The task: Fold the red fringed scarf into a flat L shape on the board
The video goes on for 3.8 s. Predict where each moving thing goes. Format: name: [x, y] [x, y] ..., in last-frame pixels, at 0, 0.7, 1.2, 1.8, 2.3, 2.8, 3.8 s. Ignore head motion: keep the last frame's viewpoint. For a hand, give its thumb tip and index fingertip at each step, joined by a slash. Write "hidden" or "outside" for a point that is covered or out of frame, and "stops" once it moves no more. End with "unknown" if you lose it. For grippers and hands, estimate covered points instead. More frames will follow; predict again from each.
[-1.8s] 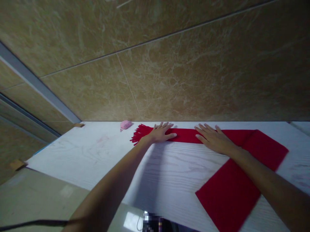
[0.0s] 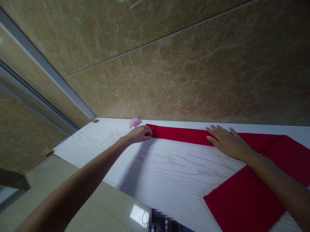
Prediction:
left hand: [148, 137]/[151, 137] [145, 135]/[145, 137] [146, 135]/[148, 135] [147, 135]/[149, 137] [136, 132]/[136, 134] [151, 131]/[152, 133] [137, 131]/[136, 133]

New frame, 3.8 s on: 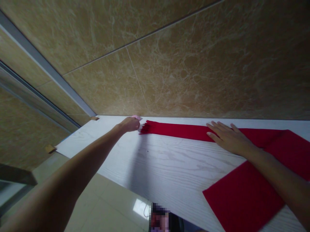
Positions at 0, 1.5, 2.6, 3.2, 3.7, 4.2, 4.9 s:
left hand: [137, 128]/[137, 130] [145, 123]/[147, 124] [142, 122]/[144, 124] [145, 125]/[146, 126] [154, 122]/[157, 121] [140, 121]/[139, 122] [145, 129]/[152, 125]

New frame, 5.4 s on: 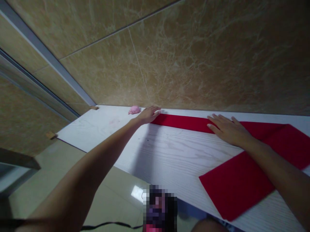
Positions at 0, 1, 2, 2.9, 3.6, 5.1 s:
red fringed scarf: [244, 128] [239, 131] [239, 131] [247, 129] [247, 129] outside
left hand: [157, 112]/[160, 109] [158, 116]/[158, 112] [155, 112]/[155, 111] [172, 115]/[162, 120] [173, 116]/[160, 118] [234, 128]/[222, 122]
right hand: [208, 126]/[206, 118] [208, 126]/[206, 118] [248, 132]/[240, 121] [236, 135]/[231, 124] [256, 127]/[248, 120] [276, 139]/[247, 148]

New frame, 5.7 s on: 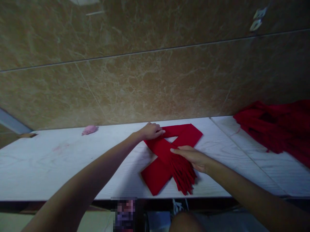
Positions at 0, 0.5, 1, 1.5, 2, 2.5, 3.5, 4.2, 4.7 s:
red fringed scarf: [173, 147] [170, 146] [170, 146] [158, 135] [161, 134] [162, 134] [162, 133] [159, 133] [154, 134]
left hand: [164, 133]/[160, 137] [162, 128]/[153, 137] [159, 122]/[154, 133] [112, 117]/[128, 124] [115, 137]/[113, 137] [98, 133]/[99, 131] [142, 155]/[138, 154] [132, 154]/[131, 155] [108, 137]/[110, 139]
right hand: [167, 151]/[169, 155] [160, 150]/[161, 151] [163, 150]/[163, 152] [125, 122]/[123, 127] [141, 127]/[140, 130] [171, 133]/[168, 130] [176, 123]/[184, 130] [176, 125]/[179, 129] [161, 140]/[157, 137]

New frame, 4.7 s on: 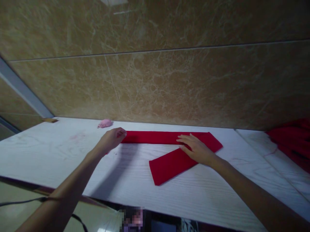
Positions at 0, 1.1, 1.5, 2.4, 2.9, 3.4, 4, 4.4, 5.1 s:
red fringed scarf: [172, 138] [178, 138] [181, 139] [184, 139] [163, 141] [156, 143] [152, 142] [153, 142] [156, 143]
left hand: [125, 134]/[125, 136] [182, 153]/[176, 150] [192, 156]/[187, 161] [179, 142]/[178, 136] [137, 140]/[138, 133] [123, 149]/[122, 148] [174, 156]/[169, 156] [210, 130]/[210, 131] [179, 156]/[183, 158]
right hand: [179, 146]/[174, 141] [206, 123]/[218, 132] [218, 129]/[226, 138] [205, 140]/[199, 132] [186, 146]/[182, 138] [185, 135]/[183, 137] [186, 135]/[198, 141] [209, 119]/[207, 134] [197, 134]/[208, 142]

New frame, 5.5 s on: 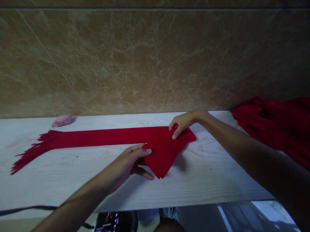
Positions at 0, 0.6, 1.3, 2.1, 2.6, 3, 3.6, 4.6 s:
red fringed scarf: [128, 136] [129, 136] [131, 137] [130, 136] [134, 136] [134, 135] [142, 135] [142, 135]
left hand: [156, 152]/[160, 154] [145, 161]/[148, 166] [143, 173]/[136, 188] [185, 140]/[183, 130] [174, 140]/[172, 130] [159, 137]/[160, 128] [78, 138]/[85, 130] [58, 139]/[66, 131]
right hand: [170, 142]/[171, 136] [166, 127]/[179, 135] [171, 135]/[167, 127] [178, 122]/[174, 115] [173, 133]/[170, 126] [169, 130]/[168, 124] [170, 131]/[169, 125] [169, 131]/[171, 125]

